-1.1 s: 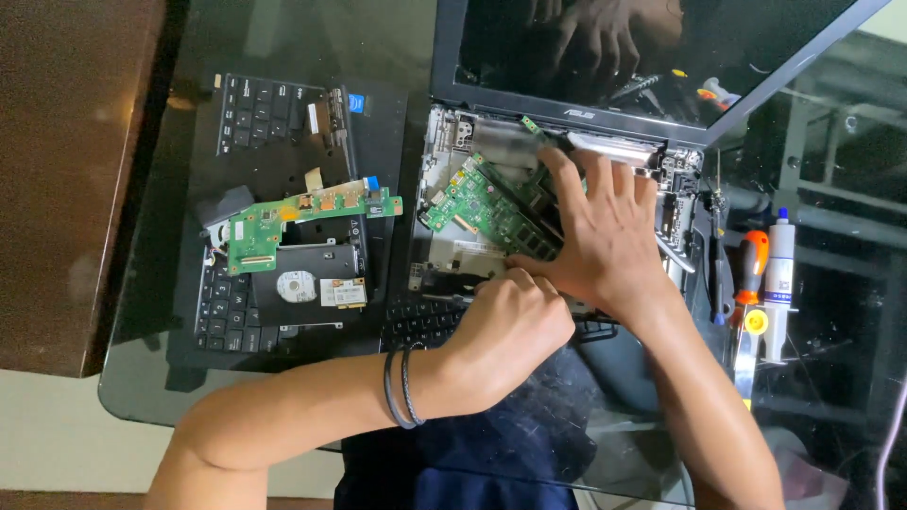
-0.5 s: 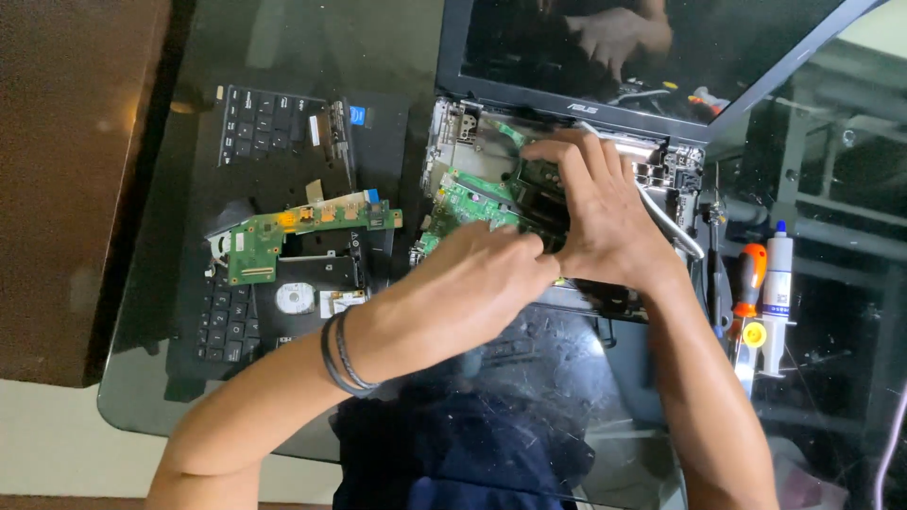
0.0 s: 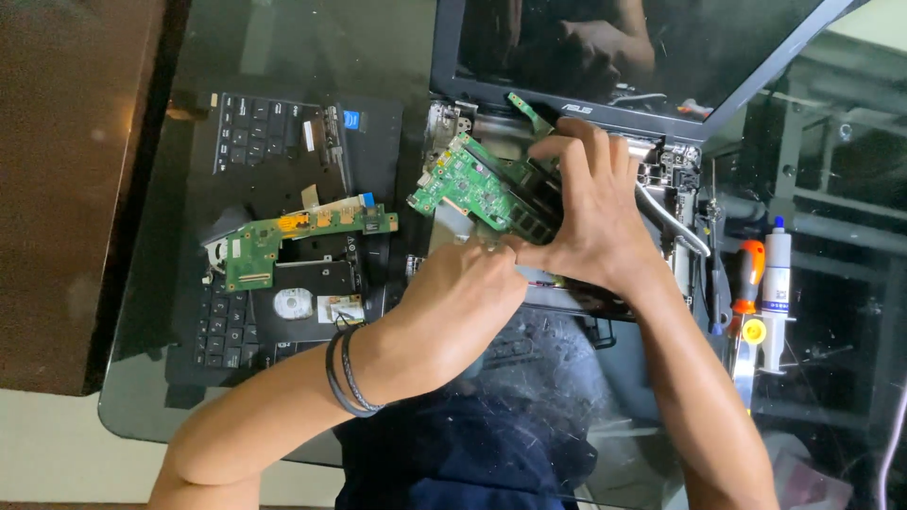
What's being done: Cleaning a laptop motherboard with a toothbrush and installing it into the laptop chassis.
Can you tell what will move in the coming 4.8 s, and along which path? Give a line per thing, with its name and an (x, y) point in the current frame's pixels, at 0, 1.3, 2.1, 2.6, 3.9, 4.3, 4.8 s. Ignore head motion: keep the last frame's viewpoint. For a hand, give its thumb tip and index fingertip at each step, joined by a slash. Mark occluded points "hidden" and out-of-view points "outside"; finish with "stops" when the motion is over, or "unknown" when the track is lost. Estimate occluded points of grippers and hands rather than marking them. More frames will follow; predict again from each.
large green ASUS motherboard: (507, 187) (507, 203) (515, 225) (511, 226) (536, 203) (531, 229) (537, 238)
white and dark toothbrush: (652, 203) (652, 203) (610, 192) (576, 146) stops
left hand: (465, 281)/(470, 321) (464, 329)/(477, 343) (458, 326)/(471, 337) (460, 328)/(473, 330) (514, 365)/(477, 327) (554, 360)/(481, 331) (536, 363)/(486, 333)
right hand: (501, 244)/(538, 158) (503, 258)/(551, 198) (632, 194)/(628, 173) (527, 317)/(534, 222) (596, 240)/(575, 229) (566, 282)/(547, 262) (569, 334)/(553, 211)

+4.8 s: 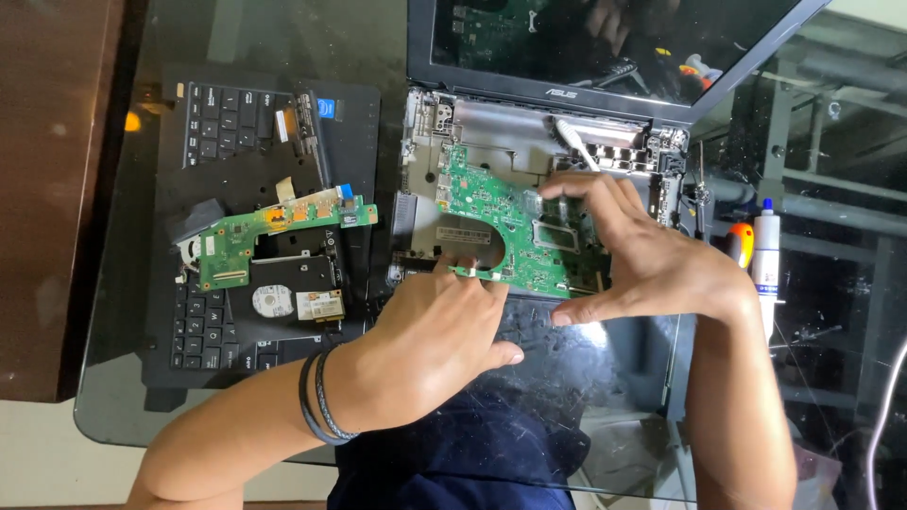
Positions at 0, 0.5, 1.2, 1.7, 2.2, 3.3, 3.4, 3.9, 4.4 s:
large green ASUS motherboard: (522, 227) (521, 225) (484, 192) (486, 190) (481, 194) (486, 187) stops
left hand: (522, 354)/(471, 325) (518, 366)/(472, 319) (516, 381)/(485, 275) (510, 363)/(481, 278) (509, 362)/(480, 287) (456, 322)/(477, 305) (488, 336)/(477, 304) (459, 309)/(472, 285) (456, 302)/(468, 286)
right hand: (554, 324)/(536, 198) (556, 316)/(546, 182) (496, 280)/(507, 179) (502, 280)/(490, 177) (488, 280)/(474, 183) (503, 268)/(487, 179) (501, 267)/(486, 179) (499, 263)/(491, 172) (487, 260)/(486, 172)

